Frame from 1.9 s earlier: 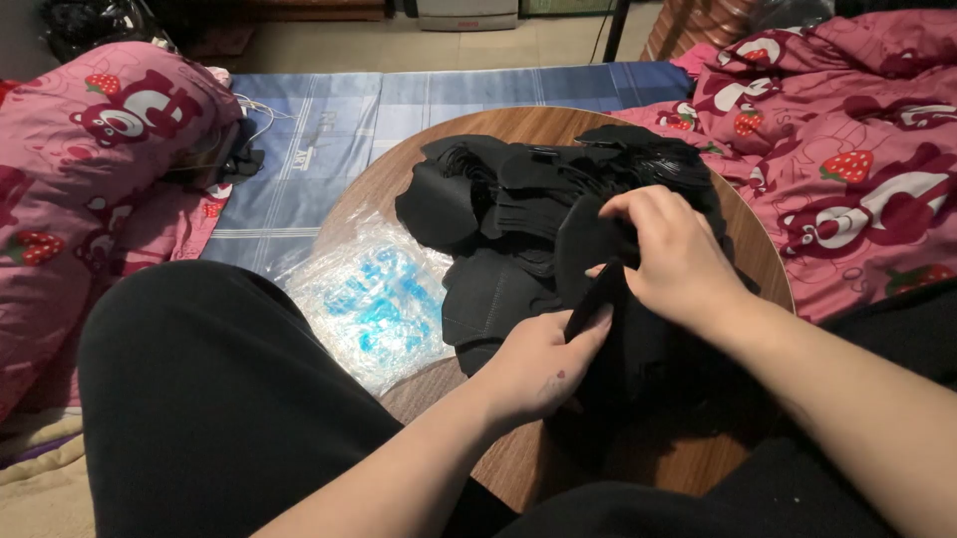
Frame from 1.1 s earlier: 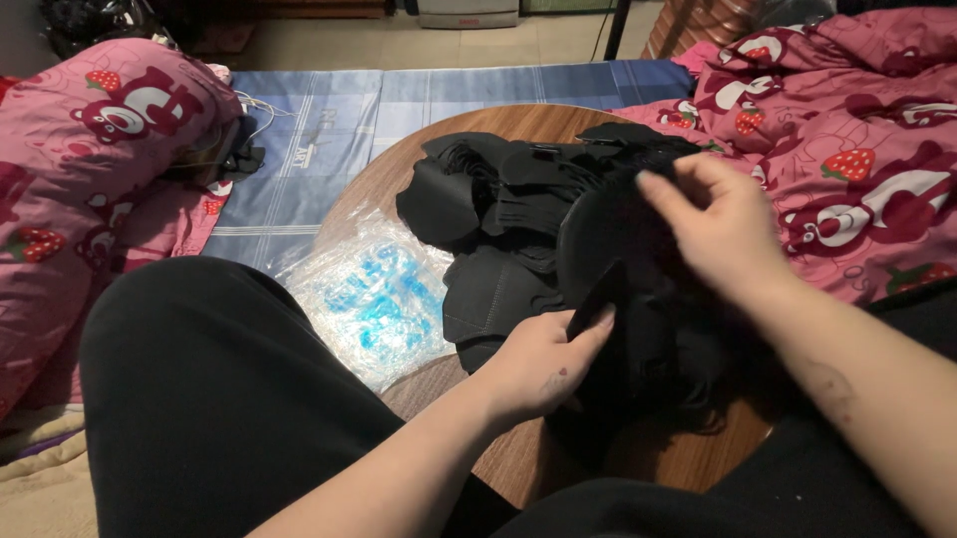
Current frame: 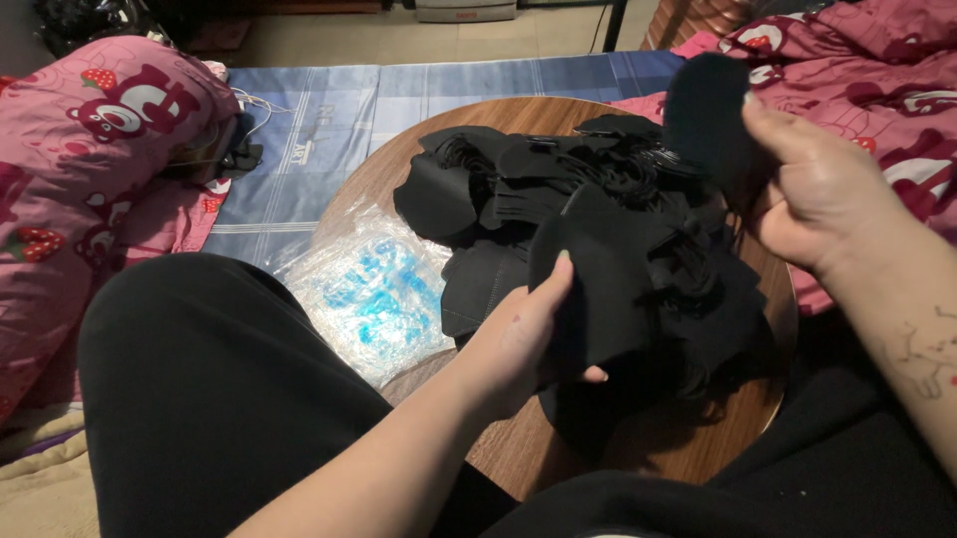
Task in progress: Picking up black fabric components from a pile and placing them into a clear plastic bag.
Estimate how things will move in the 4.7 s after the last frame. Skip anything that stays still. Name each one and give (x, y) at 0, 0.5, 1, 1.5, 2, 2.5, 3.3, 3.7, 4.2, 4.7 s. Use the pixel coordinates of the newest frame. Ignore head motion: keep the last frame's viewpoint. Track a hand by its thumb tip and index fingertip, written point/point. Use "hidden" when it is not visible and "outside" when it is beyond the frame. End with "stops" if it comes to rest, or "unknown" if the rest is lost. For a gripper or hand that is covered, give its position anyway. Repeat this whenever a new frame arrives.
stack of black fabric pieces: (565, 299) (539, 274) (534, 261) (558, 279) (569, 283) (566, 292) (521, 286) (551, 292) (618, 363) (608, 339)
black fabric piece: (715, 131) (629, 221) (607, 249) (591, 272) hidden hidden hidden hidden hidden hidden
left hand: (571, 250)/(619, 301) (549, 234)/(608, 271) (558, 226)/(605, 265) (588, 224)/(597, 276) (593, 248)/(601, 296) (601, 289)/(600, 312) (505, 226)/(523, 248) (554, 231)/(581, 294) (648, 338)/(615, 376) (632, 332)/(611, 367)
right hand: (745, 102)/(727, 101) (654, 170)/(654, 169) (627, 200)/(624, 196) (598, 232)/(592, 212) (593, 242)/(582, 221) (569, 260)/(549, 247) (622, 259)/(619, 251) (641, 190)/(624, 199) (611, 269)/(623, 201) (614, 237)/(628, 214)

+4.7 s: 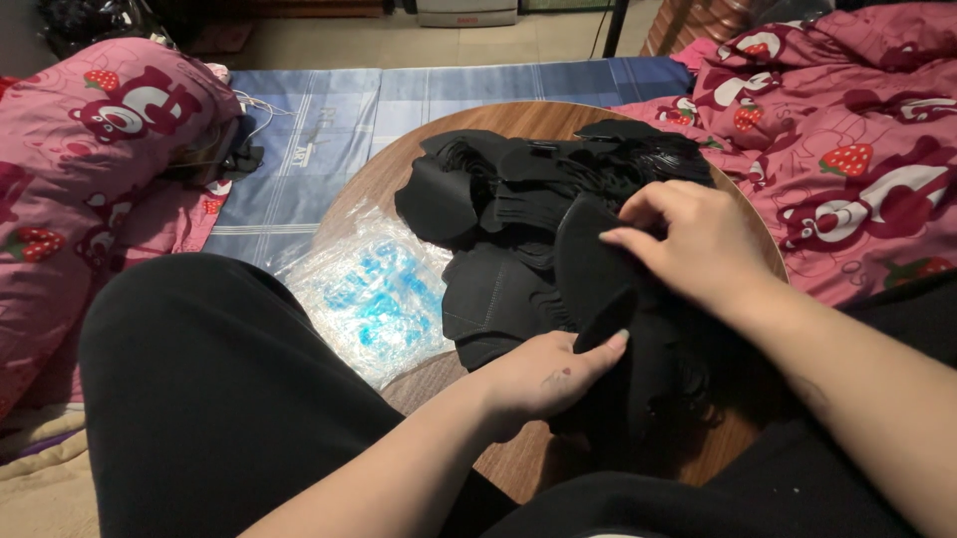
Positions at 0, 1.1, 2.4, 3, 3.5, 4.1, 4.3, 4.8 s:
stack of black fabric pieces: (607, 341) (606, 335) (605, 335) (603, 339) (601, 336) (560, 294) (537, 284) (542, 275)
black fabric piece: (601, 257) (614, 252) (613, 249) (617, 241) (634, 236) (708, 158) (620, 256) (613, 263)
left hand: (631, 333)/(610, 369) (625, 334)/(605, 371) (624, 336)/(607, 366) (625, 336)/(606, 366) (622, 330)/(618, 372) (562, 248)/(608, 284) (549, 233)/(600, 269) (571, 240)/(616, 286)
right hand: (613, 240)/(627, 217) (601, 290)/(617, 203) (614, 272)/(608, 205) (618, 258)/(635, 204) (639, 199)/(647, 191) (742, 107)/(746, 105) (633, 205)/(628, 187) (620, 203)/(617, 196)

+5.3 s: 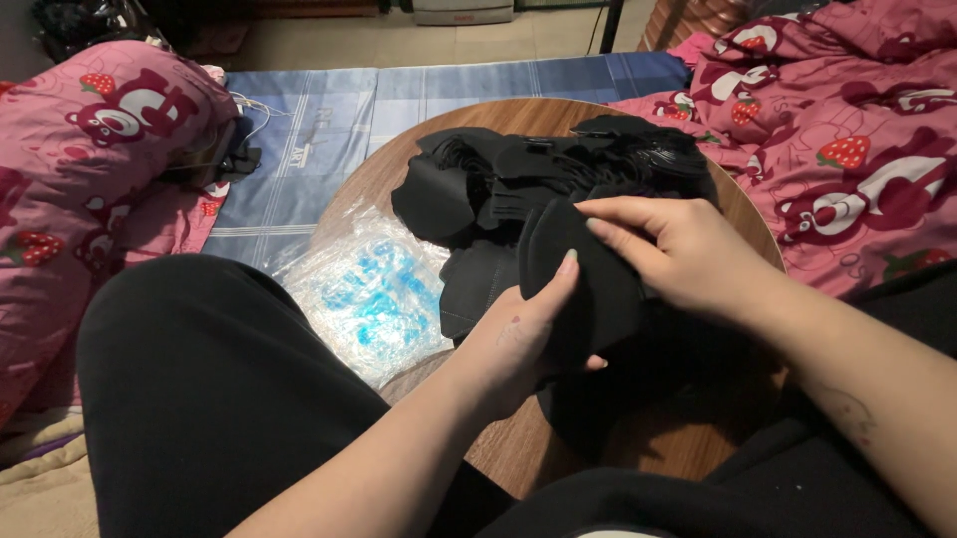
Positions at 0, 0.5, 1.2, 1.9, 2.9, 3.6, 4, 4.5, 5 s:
stack of black fabric pieces: (556, 284) (569, 291) (567, 277) (568, 293) stops
left hand: (590, 239)/(593, 284) (604, 257)/(601, 294) (607, 279)/(607, 316) (597, 306)/(600, 330) (579, 322)/(579, 320) (594, 314)/(592, 313) (592, 310)/(590, 309) (583, 292)/(583, 322) (586, 300)/(582, 324)
right hand: (597, 222)/(576, 207) (587, 240)/(568, 216) (576, 250)/(565, 206) (555, 252)/(538, 221) (549, 267)/(524, 246) (555, 261)/(537, 230) (561, 255)/(540, 230) (557, 268)/(540, 213) (557, 268)/(539, 214)

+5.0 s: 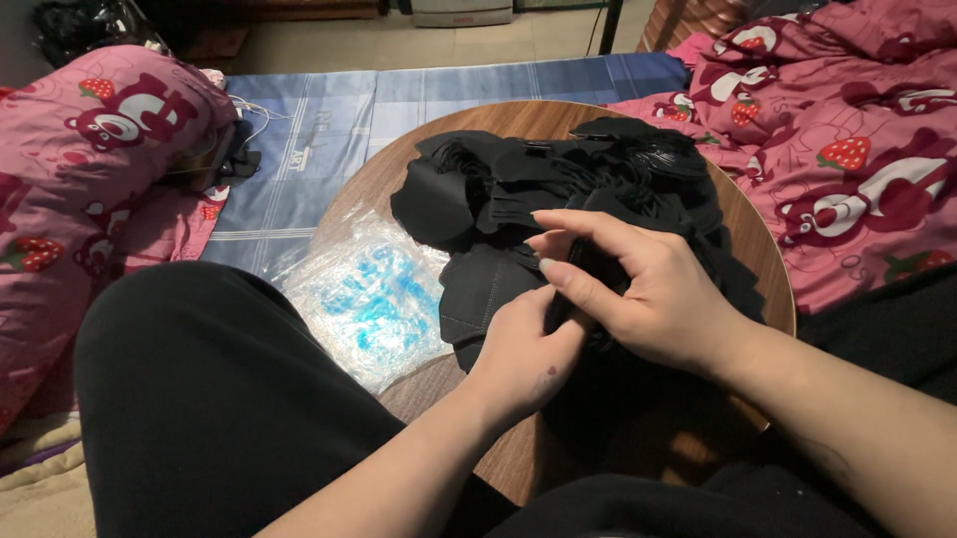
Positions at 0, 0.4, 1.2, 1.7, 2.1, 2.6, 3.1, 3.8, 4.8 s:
stack of black fabric pieces: (565, 303) (565, 303) (561, 287) (538, 286) (558, 292) (567, 298) (569, 300) (563, 312) (525, 281)
black fabric piece: hidden hidden hidden (608, 258) (608, 258) (612, 267) (619, 263) (756, 112) (600, 252)
left hand: (585, 304)/(580, 328) (582, 304)/(580, 329) (579, 264)/(581, 330) (551, 238)/(566, 312) (589, 254)/(593, 315) (599, 269)/(600, 328) (601, 275)/(600, 329) (565, 257)/(573, 308) (537, 237)/(595, 267)
right hand: (554, 273)/(537, 219) (558, 274)/(546, 205) (569, 262)/(550, 197) (622, 254)/(625, 186) (614, 265)/(625, 208) (612, 257)/(628, 228) (634, 218)/(644, 206) (807, 68)/(815, 94) (624, 203)/(627, 202)

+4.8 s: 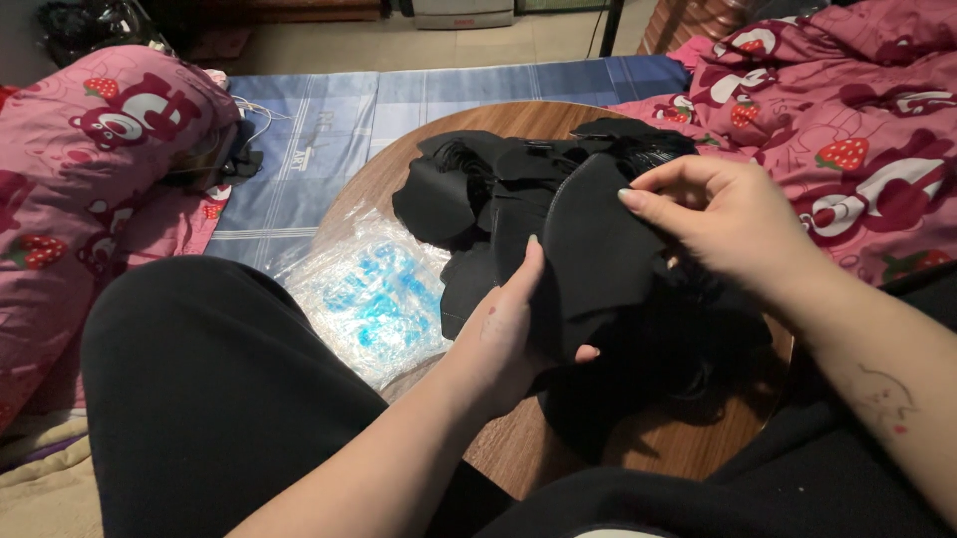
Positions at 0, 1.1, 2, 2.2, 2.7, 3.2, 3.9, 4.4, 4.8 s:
stack of black fabric pieces: (526, 276) (525, 271) (528, 274) (528, 275) (529, 276) (529, 278) (535, 281) (539, 283) (545, 283)
black fabric piece: (601, 242) (594, 253) (591, 266) (590, 268) (587, 272) (586, 277) (583, 285) stops
left hand: (538, 233)/(595, 263) (548, 236)/(598, 266) (559, 242)/(605, 271) (561, 243)/(607, 277) (565, 246)/(601, 274) (565, 247)/(600, 273) (574, 251)/(609, 285) (583, 253)/(603, 287) (602, 242)/(583, 294)
right hand: (625, 200)/(628, 199) (617, 210)/(616, 207) (609, 221)/(606, 214) (606, 225)/(602, 217) (603, 227)/(600, 218) (602, 231)/(596, 222) (599, 242)/(589, 229) stops

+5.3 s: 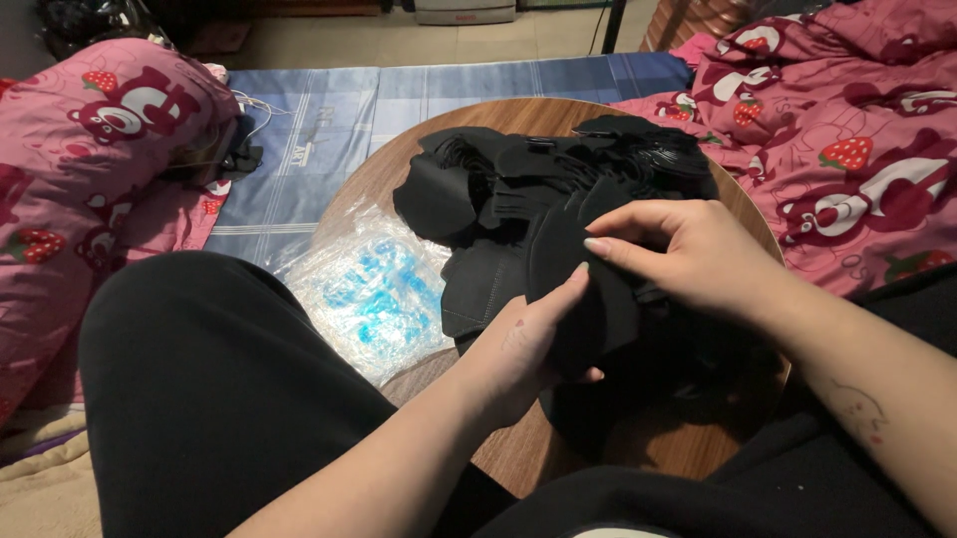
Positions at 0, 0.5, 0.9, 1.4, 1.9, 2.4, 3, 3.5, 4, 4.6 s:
left hand: (604, 246)/(596, 291) (606, 258)/(601, 291) (608, 264)/(602, 296) (613, 265)/(601, 296) (619, 268)/(600, 303) (620, 268)/(606, 303) (619, 269)/(604, 306) (614, 269)/(606, 305) (605, 273)/(603, 311) (593, 314)/(576, 311)
right hand: (598, 244)/(583, 227) (598, 245)/(581, 229) (597, 246)/(578, 228) (595, 250)/(577, 231) (595, 253)/(580, 233) (598, 254)/(583, 232) (598, 253)/(583, 233) (598, 255)/(582, 231) (592, 263)/(586, 241) (550, 271)/(557, 223)

